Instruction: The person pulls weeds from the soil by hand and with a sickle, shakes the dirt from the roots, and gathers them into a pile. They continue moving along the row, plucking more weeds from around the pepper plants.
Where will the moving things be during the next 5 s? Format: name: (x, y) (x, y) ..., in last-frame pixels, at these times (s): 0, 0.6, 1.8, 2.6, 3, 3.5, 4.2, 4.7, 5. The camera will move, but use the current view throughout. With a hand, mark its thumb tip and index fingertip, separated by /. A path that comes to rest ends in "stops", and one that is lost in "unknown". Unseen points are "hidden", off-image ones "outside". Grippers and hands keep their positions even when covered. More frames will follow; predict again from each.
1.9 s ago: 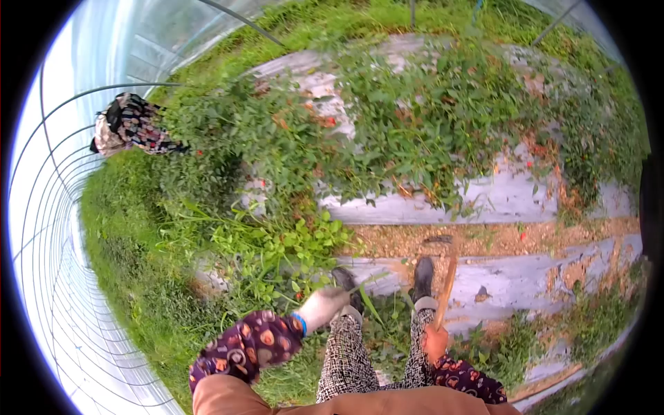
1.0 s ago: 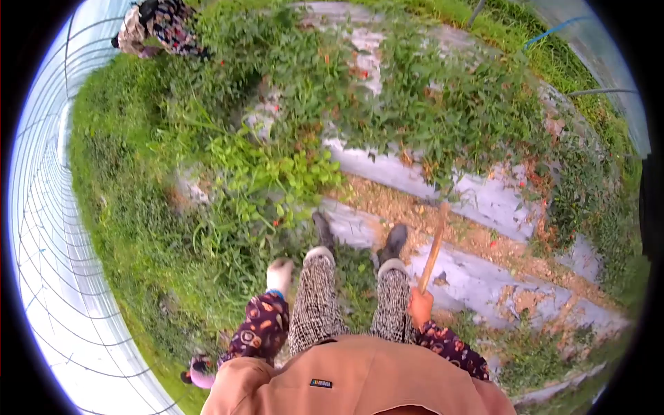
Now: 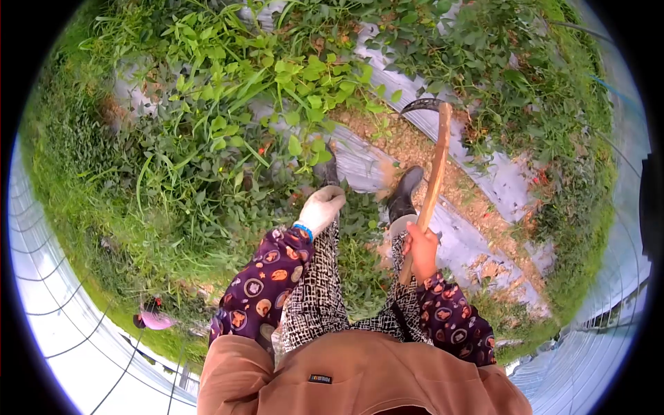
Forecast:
wooden-handled sickle: (438, 171) (423, 97) (411, 78) (413, 84) (410, 87) (404, 85) (379, 107) (360, 102) (371, 98)
bunch of leafy green weeds: (296, 88) (336, 86) (305, 108) (295, 115) (273, 96) (286, 110) (300, 133) (288, 127) (296, 135)
left hand: (341, 198)/(341, 194) (372, 126)/(375, 120) (344, 144)/(342, 135) (335, 139)/(334, 134) (314, 106)/(311, 92) (315, 117)/(311, 111) (310, 149)/(313, 140) (317, 124)/(312, 121) (314, 137)/(308, 126)
right hand: (408, 224)/(410, 234) (411, 149)/(413, 159) (401, 121)/(405, 126) (401, 125)/(406, 131) (399, 126)/(404, 131) (396, 131)/(402, 135) (398, 160)/(404, 163) (378, 147)/(384, 151) (385, 146)/(390, 150)

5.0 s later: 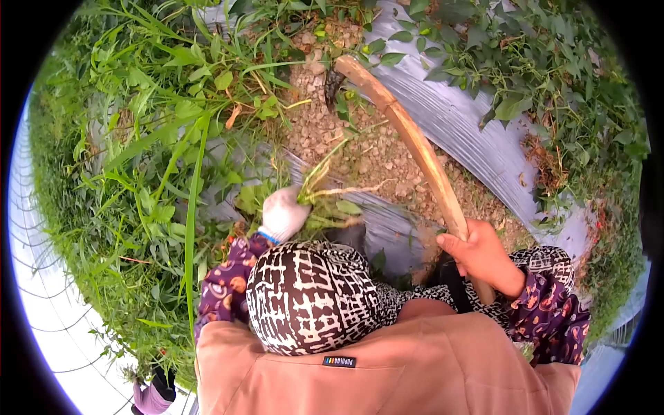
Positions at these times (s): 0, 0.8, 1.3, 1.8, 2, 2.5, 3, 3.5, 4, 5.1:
wooden-handled sickle: (409, 133) (419, 111) (347, 111) (355, 66) (319, 68) (327, 104) (325, 98) (269, 94) (256, 89) (337, 83)
bunch of leafy green weeds: (278, 202) (231, 97) (235, 146) (201, 100) (198, 109) (208, 158) (188, 164) (161, 134) (176, 155) (172, 166)
left hand: (308, 206)/(299, 185) (264, 98)/(269, 60) (277, 139)/(275, 138) (238, 81)/(238, 56) (242, 101)/(236, 95) (248, 140)/(246, 137) (225, 144)/(229, 141) (205, 123)/(198, 121) (214, 130)/(210, 132) (215, 146)/(218, 134)
right hand: (440, 238)/(447, 243) (456, 217)/(464, 223) (387, 192)/(395, 196) (372, 161)/(379, 170) (347, 150)/(355, 162) (365, 192)/(375, 199) (354, 181)/(364, 193) (299, 156)/(314, 163) (284, 140)/(297, 147) (355, 176)/(361, 187)

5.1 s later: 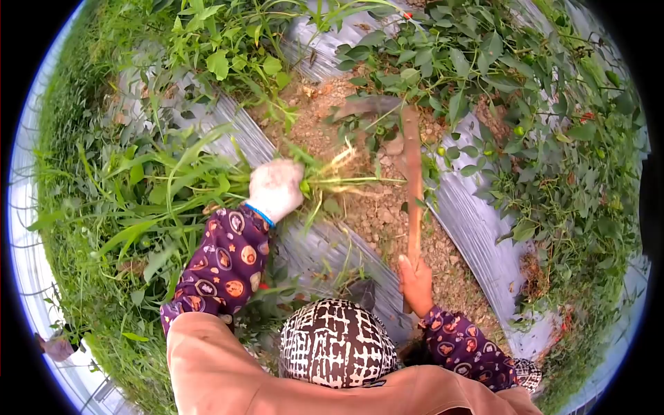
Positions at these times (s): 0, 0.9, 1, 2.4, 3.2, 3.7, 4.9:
wooden-handled sickle: (414, 174) (382, 102) (345, 80) (362, 166) (324, 148) (428, 164) (436, 203)
bunch of leafy green weeds: (233, 182) (220, 99) (215, 103) (234, 160) (205, 143) (224, 313) (256, 265)
left hand: (289, 185)/(296, 173) (262, 102)/(258, 99) (262, 104)/(258, 104) (276, 160)/(277, 156) (256, 127)/(253, 126) (284, 330)/(280, 326) (315, 267)/(313, 266)
right hand: (401, 259)/(401, 269) (378, 198)/(385, 204) (346, 158)/(355, 163) (382, 254)/(387, 255) (347, 231)/(356, 238) (446, 274)/(449, 280) (450, 302)/(455, 305)

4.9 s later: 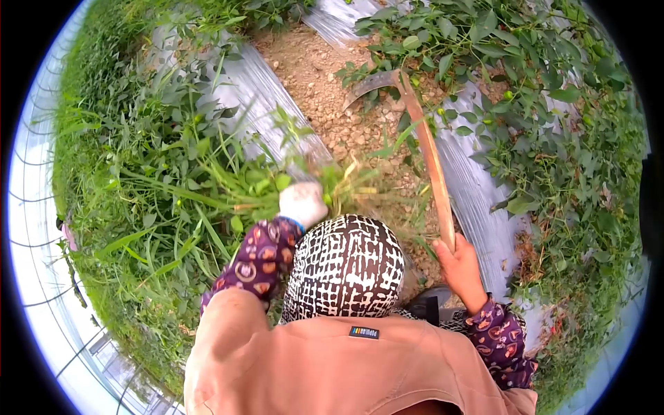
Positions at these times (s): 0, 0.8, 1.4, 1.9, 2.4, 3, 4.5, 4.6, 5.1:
wooden-handled sickle: (428, 147) (435, 146) (436, 145) (432, 143) (478, 201) (597, 302) hidden hidden hidden
bunch of leafy green weeds: (265, 192) (247, 164) (303, 171) (309, 173) (289, 183) hidden (136, 385) (124, 373) hidden
left hand: (317, 199)/(315, 200) (280, 163)/(273, 157) (349, 197)/(358, 184) (351, 200)/(354, 185) (356, 205)/(337, 194) unknown
right hand: (436, 242)/(441, 249) (443, 241)/(448, 242) (448, 238)/(453, 240) (463, 259)/(471, 257) (465, 336)/(473, 335) unknown

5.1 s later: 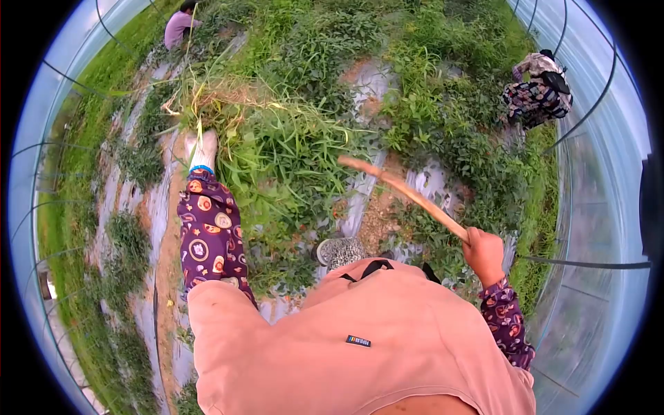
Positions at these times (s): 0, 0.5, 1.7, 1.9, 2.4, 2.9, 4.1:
wooden-handled sickle: (407, 191) (312, 230) (303, 290) stops
bunch of leafy green weeds: (249, 145) (340, 132) (431, 167) (398, 158) (456, 203) (448, 186) (454, 198)
left hand: (207, 133)/(203, 138) (315, 104)/(301, 101) (419, 159)/(427, 156) (423, 152)/(421, 149) (446, 163)/(454, 164) (419, 165)/(435, 175) (428, 154)/(446, 161)
right hand: (467, 241)/(473, 239) (375, 331)/(381, 319) (466, 198)/(456, 197) (435, 207)/(438, 213) (481, 190)/(471, 185) (485, 181)/(479, 170) (491, 173)/(493, 151)

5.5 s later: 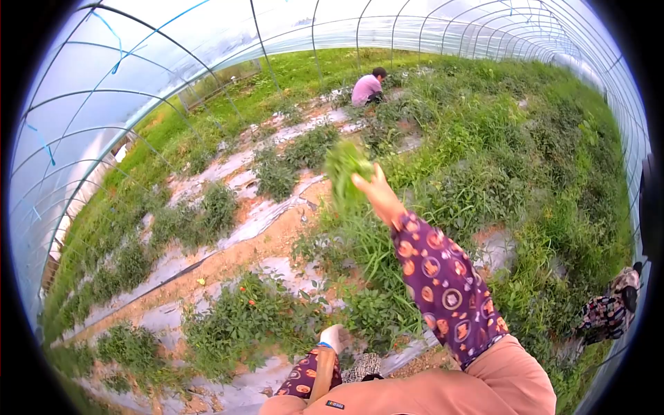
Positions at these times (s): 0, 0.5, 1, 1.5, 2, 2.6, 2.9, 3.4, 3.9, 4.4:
wooden-handled sickle: (323, 376) (323, 376) (323, 376) (326, 380) outside (325, 360) (444, 305) (497, 326) (482, 350) (475, 355)
left hand: (342, 326)/(345, 327) (367, 332)/(370, 334) (392, 356)/(395, 356) (393, 363)/(394, 366) (403, 363)/(405, 365) (405, 240)/(405, 240) (389, 255)/(393, 255) (409, 284)/(409, 286) (451, 255)/(451, 254) (445, 267)/(443, 267)
right hand: (362, 194)/(377, 180) (365, 339)/(360, 332) outside outside (424, 413)/(423, 406) (400, 330)/(404, 328) (456, 317)/(461, 324) (482, 311)/(481, 315) (478, 336)/(479, 339) (475, 338)/(475, 341)

